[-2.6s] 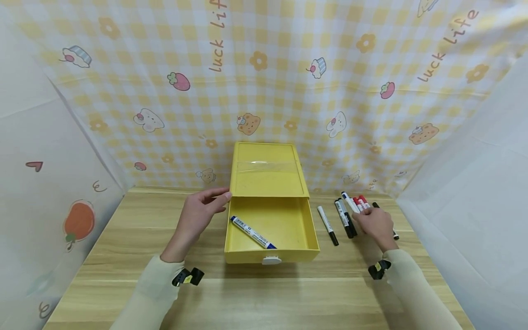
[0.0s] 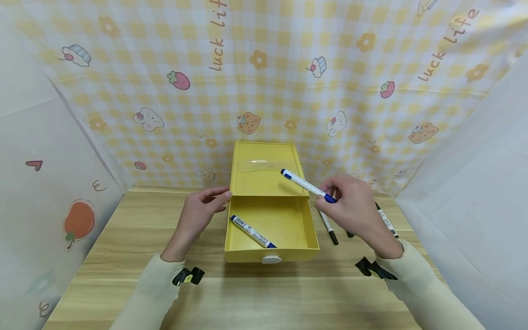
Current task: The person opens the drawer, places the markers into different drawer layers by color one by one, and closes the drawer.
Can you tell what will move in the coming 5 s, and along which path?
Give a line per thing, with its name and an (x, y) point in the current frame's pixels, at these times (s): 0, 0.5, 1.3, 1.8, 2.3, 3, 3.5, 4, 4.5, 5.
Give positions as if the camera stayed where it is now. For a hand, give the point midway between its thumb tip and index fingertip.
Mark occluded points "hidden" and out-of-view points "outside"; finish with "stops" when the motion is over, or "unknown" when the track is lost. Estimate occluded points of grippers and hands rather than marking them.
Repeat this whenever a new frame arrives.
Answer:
white marker with blue cap: (308, 186) (292, 187) (271, 196) (264, 210) (261, 215) (260, 219) (261, 221) (261, 223) (261, 222) (259, 227)
right hand: (320, 198) (306, 198) (287, 200) (280, 213) (277, 214) (275, 222) (275, 229) (273, 225) stops

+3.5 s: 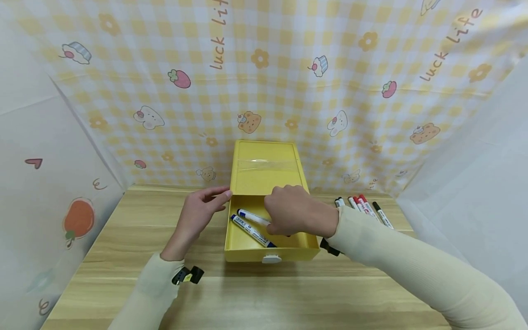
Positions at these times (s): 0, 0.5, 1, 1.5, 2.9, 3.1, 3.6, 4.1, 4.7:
right hand: (275, 228) (273, 224) (274, 224) (275, 223) (279, 256) (280, 262) (278, 267) (276, 262) (276, 249)

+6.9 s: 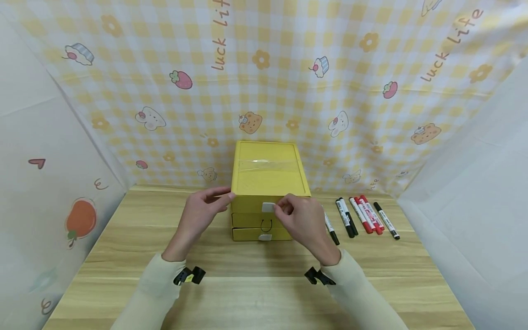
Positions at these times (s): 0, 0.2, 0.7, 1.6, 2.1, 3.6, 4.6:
yellow drawer with black loop pull: (267, 221) (267, 221) (267, 221) (267, 221) (267, 221) (268, 236) (269, 248)
left hand: (228, 193) (229, 193) (229, 195) (230, 207) stops
right hand: (274, 209) (274, 209) (276, 218) (268, 231) (270, 232) (268, 263) (271, 294)

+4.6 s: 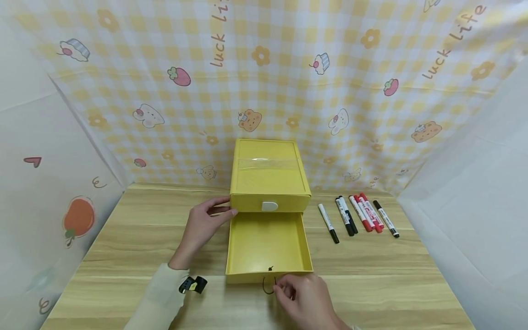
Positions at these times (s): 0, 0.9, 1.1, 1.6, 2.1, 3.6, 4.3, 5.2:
right hand: (271, 293) (271, 299) (279, 290) (310, 228) (324, 216) (326, 228) (327, 220) (332, 226)

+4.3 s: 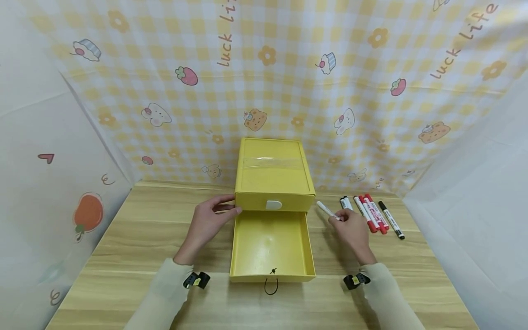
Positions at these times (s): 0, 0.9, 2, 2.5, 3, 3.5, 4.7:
white marker with black cap and white end: (330, 213) (329, 218) (309, 226) (288, 221) (275, 224) (265, 230) (263, 247)
right hand: (332, 220) (336, 226) (315, 233) (295, 229) (282, 231) (271, 236) (265, 255)

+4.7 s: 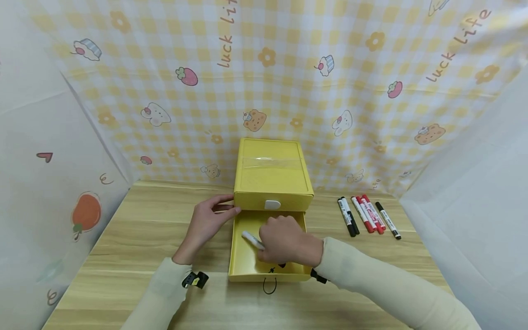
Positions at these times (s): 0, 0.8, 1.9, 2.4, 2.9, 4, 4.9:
white marker with black cap and white end: (262, 247) (255, 255) (254, 273) stops
right hand: (264, 254) (262, 259) (307, 223) (332, 210) (346, 218) (342, 227) (342, 234)

